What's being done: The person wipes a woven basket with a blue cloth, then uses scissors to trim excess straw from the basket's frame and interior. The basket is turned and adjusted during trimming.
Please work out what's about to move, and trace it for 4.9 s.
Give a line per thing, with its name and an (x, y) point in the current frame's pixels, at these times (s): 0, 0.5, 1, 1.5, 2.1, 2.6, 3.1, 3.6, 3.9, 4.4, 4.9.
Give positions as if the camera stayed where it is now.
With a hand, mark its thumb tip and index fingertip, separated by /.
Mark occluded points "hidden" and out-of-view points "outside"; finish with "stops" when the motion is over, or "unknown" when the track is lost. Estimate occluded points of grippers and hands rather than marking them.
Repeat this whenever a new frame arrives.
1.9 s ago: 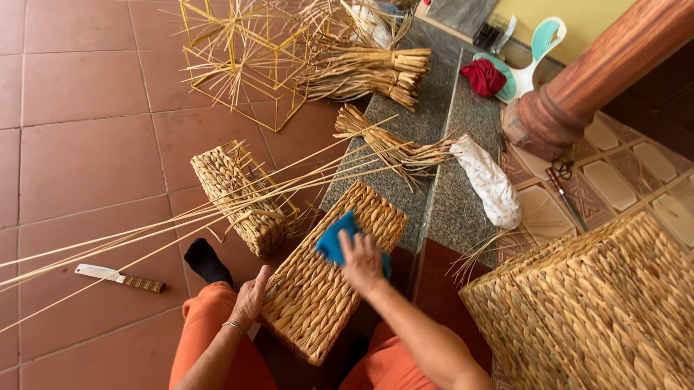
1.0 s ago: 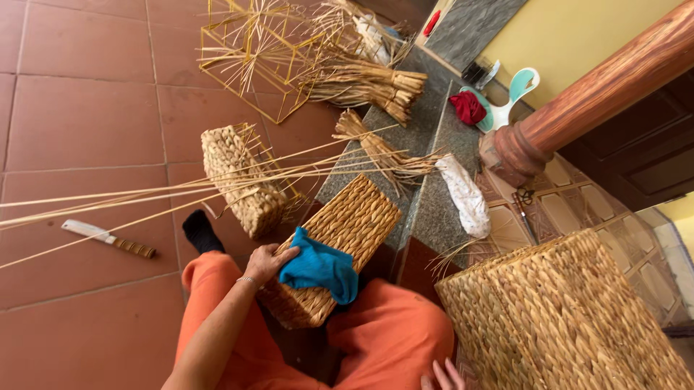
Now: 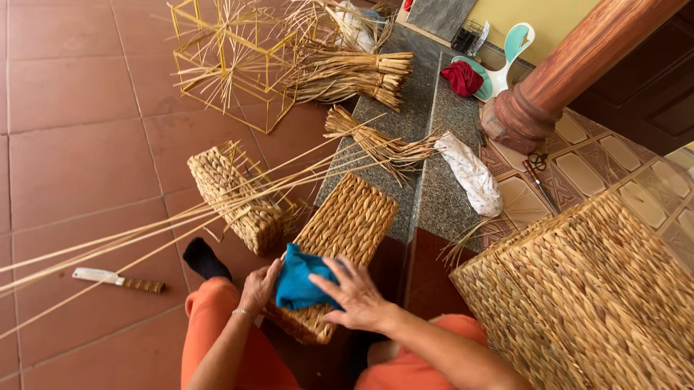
finished rectangular woven basket: (332, 256) (326, 261) (329, 259) (331, 257) (331, 258) (333, 255) (335, 254) (344, 268) (346, 271) (341, 269) (334, 274)
blue cloth: (304, 281) (371, 208) (311, 291) (310, 293) (324, 256) (382, 219) (317, 285) (330, 269) (360, 231) (344, 280) (405, 244)
left hand: (285, 255)/(283, 270) (275, 263)/(276, 283) (274, 267)/(280, 282) (277, 263)/(286, 276) (268, 261)/(280, 282) (270, 264)/(272, 293) (267, 266)/(271, 296) (302, 301)/(300, 308) (326, 322)/(313, 330) (329, 325)/(312, 327) (338, 355)/(325, 353)
right hand: (327, 318)/(314, 275) (374, 224)/(370, 205) (325, 302)/(313, 294) (313, 311)/(302, 296) (342, 274)/(326, 258) (389, 235)/(386, 212) (328, 292)/(312, 283) (347, 286)/(332, 274) (380, 241)/(365, 226) (356, 299)/(339, 280) (416, 262)/(407, 236)

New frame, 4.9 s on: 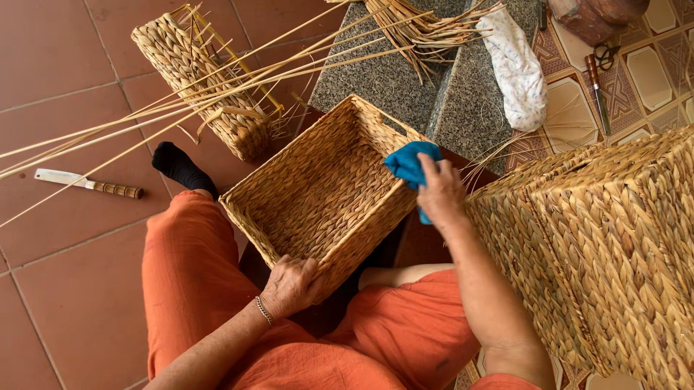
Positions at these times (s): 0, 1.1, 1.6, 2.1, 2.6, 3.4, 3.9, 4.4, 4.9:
finished rectangular woven basket: (325, 195) (322, 202) (325, 202) (327, 200) (330, 199) (326, 202) (325, 206) (327, 207) (324, 211)
blue cloth: (413, 166) (378, 227) (377, 231) (382, 231) (384, 236) (286, 183) (332, 131) (251, 191) (362, 122)
left hand: (325, 279)/(311, 276) (288, 248)/(284, 236) (238, 234)/(230, 208) (239, 236)/(231, 209) (241, 240)/(232, 212) (251, 234)/(222, 204) (251, 236)/(225, 207) (247, 239)/(219, 210) (247, 243)/(220, 213)
right hand: (422, 187)/(418, 156) (395, 241)/(375, 221) (395, 237)/(377, 221) (395, 240)/(384, 224) (396, 244)/(379, 229) (300, 198)/(288, 172) (345, 136)/(321, 118) (266, 184)/(237, 180) (384, 140)/(366, 107)

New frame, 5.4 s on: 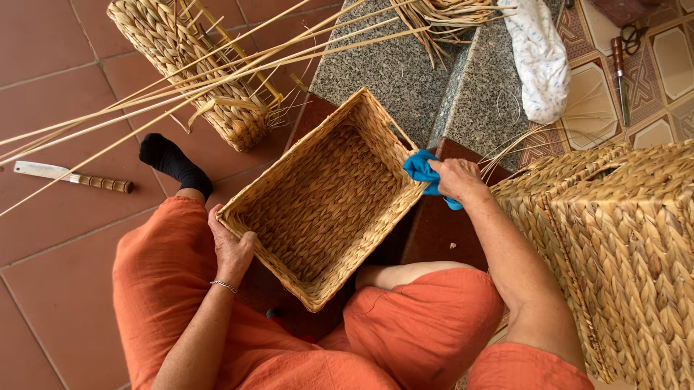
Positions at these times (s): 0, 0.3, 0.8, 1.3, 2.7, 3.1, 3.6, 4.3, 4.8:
finished rectangular woven basket: (323, 199) (321, 201) (322, 192) (331, 188) (330, 187) (328, 187) (328, 188) (310, 191) (300, 213)
blue cloth: (426, 171) (415, 194) (313, 293) (245, 233) (364, 247) (363, 239) (404, 199) (335, 248) (405, 158)
left hand: (249, 234)/(218, 201) (246, 218)/(209, 200) (219, 203)/(211, 194) (204, 202)/(230, 189) (256, 224)/(217, 190) (254, 225)/(214, 191) (247, 224)/(202, 192) (346, 260)/(346, 260) (324, 250)/(314, 249)
right hand: (438, 185)/(426, 166) (421, 207)/(419, 192) (324, 307)/(319, 296) (265, 246)/(239, 218) (377, 262)/(351, 249) (382, 260)/(360, 243) (422, 206)/(400, 186) (351, 262)/(335, 243) (406, 183)/(424, 154)

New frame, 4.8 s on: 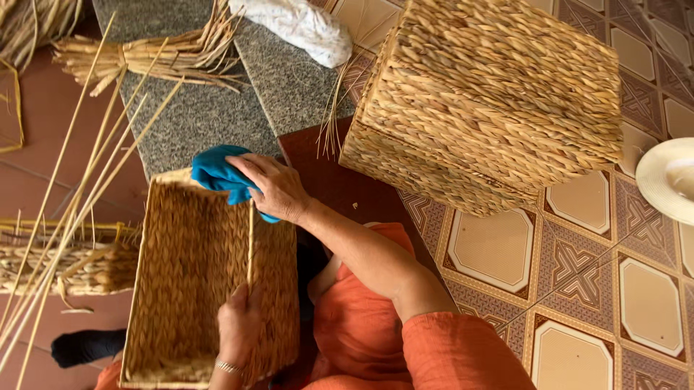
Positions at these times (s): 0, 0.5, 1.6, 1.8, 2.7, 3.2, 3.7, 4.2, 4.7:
finished rectangular woven basket: (211, 280) (234, 279) (249, 271) (242, 273) (241, 269) (248, 259) (231, 265) (198, 281) (196, 301)
blue cloth: (226, 173) (208, 289) (215, 279) (222, 177) (230, 170) (235, 352) (292, 164) (346, 217) (346, 217)
left hand: (257, 289)/(252, 294) (189, 307)/(197, 296) (195, 292)/(213, 291) (195, 287)/(213, 288) (198, 307)/(187, 300) (197, 346)/(216, 349) (172, 344)/(192, 355) (103, 372)/(109, 366) outside
right hand: (252, 188)/(231, 159) (232, 310)/(197, 302) (232, 269)/(213, 271) (244, 185)/(226, 179) (259, 178)/(239, 164) (254, 341)/(237, 350) (315, 162)/(296, 146) (301, 197)/(290, 174) (269, 218)/(262, 195)

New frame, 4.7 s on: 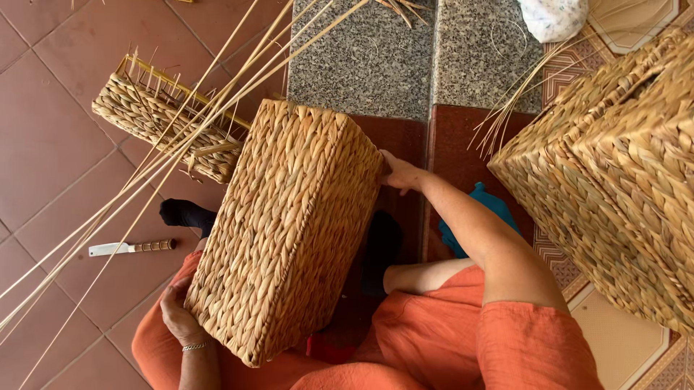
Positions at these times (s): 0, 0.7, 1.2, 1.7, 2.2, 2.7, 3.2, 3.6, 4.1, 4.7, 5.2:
finished rectangular woven basket: (284, 230) (282, 180) (283, 176) (307, 99) outside outside outside outside outside outside outside
blue cloth: (477, 220) (477, 220) (477, 220) (477, 220) (477, 220) (477, 220) (477, 220) (477, 220) (461, 228) outside outside
left hand: (170, 287)/(195, 269) (168, 248)/(201, 234) (186, 224)/(226, 203) (211, 253)/(277, 175) unknown
right hand: (377, 182)/(380, 152) (419, 128)/(427, 114) (431, 122)/(434, 78) outside outside outside outside outside (460, 244)/(499, 217) outside outside

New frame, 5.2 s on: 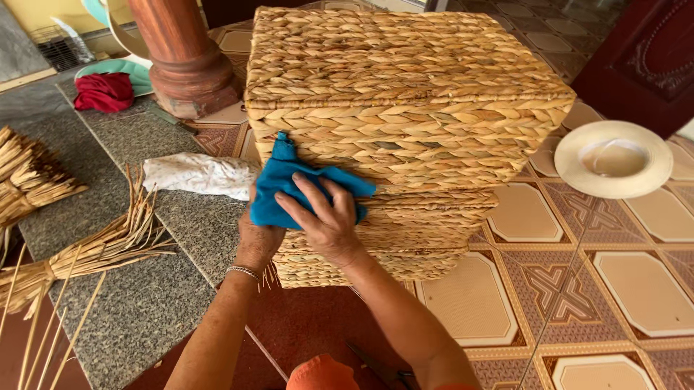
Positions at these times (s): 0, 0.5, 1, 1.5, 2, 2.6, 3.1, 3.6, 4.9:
finished rectangular woven basket: (401, 103) (385, 105) (399, 111) (361, 161) stops
blue cloth: (298, 193) (552, 165) (542, 174) (256, 296) outside (225, 368) (213, 385) stops
bunch of long thin reeds: (38, 341) (38, 341) (38, 341) (38, 341) outside outside outside outside outside
left hand: (285, 201)/(272, 174) (279, 196)/(267, 178) (280, 199)/(253, 172) (193, 377)/(192, 372) outside outside outside outside outside
right hand: (303, 204)/(284, 194) (558, 165)/(580, 150) (537, 178)/(571, 167) (238, 308)/(221, 286) outside outside outside outside (144, 356)/(141, 327)

